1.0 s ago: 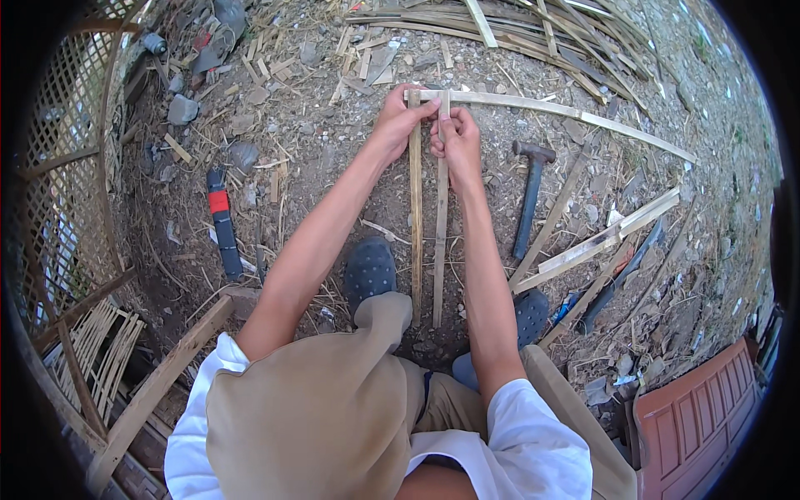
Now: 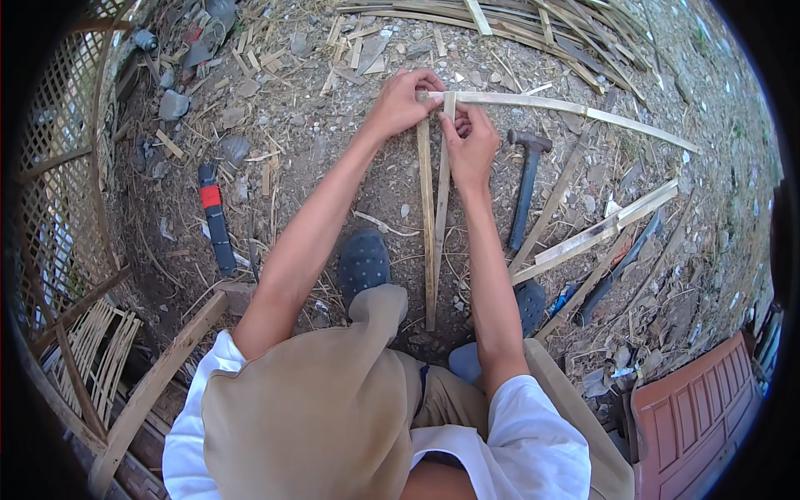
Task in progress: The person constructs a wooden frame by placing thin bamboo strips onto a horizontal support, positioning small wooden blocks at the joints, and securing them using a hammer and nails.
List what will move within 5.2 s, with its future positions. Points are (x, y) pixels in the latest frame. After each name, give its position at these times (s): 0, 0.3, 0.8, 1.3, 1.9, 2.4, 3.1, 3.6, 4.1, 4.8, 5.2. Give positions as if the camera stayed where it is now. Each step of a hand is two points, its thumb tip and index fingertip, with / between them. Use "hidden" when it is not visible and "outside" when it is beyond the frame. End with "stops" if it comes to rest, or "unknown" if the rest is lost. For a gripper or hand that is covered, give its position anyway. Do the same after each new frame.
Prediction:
tan bamboo strip: (428, 206) (425, 207) (412, 200) (412, 203) stops
short pale bamboo strip: (602, 236) (602, 236) (602, 236) (602, 236) (602, 236) (602, 236) (602, 236) (602, 236) (602, 236) (607, 243) (658, 178)
short pale bamboo strip: (610, 221) (610, 221) (610, 221) (610, 221) (610, 221) (610, 221) (610, 221) (610, 221) (610, 221) (624, 213) (690, 160)
left hand: (438, 104)/(436, 87) (423, 110)/(416, 84) (420, 106)/(412, 79) (420, 106)/(411, 82) (419, 115)/(436, 98) (417, 116)/(440, 98) (416, 119)/(445, 99) (439, 122)/(446, 101) (441, 130)/(443, 100) stops
right hand: (442, 118)/(453, 106) (441, 117)/(448, 106) (443, 108)/(452, 91) (443, 110)/(450, 93) (442, 111)/(449, 95) (440, 111)/(447, 94) (441, 110)/(447, 96) (446, 112)/(448, 98) (459, 134)/(452, 113) (597, 255)/(594, 247) (593, 226)/(576, 207)

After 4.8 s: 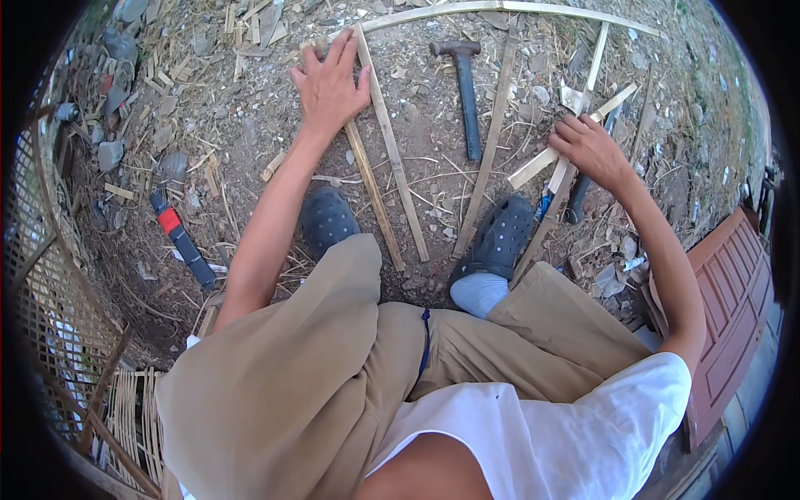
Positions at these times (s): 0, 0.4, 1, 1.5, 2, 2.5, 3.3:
weathered brown bamboo strip: (495, 131) (495, 131) (601, 38) (594, 22) stops
short pale bamboo strip: (578, 132) (612, 58) stops
short pale bamboo strip: (586, 97) (640, 33) stops
small metal nail: hidden hidden hidden hidden (503, 148) (383, 36) (367, 30)
right hand: (571, 147)/(564, 139) (557, 118)/(532, 102) (634, 93)/(626, 69) (526, 199)/(522, 196) (522, 179)/(522, 175) (385, 41)/(389, 33) (368, 33)/(369, 24)

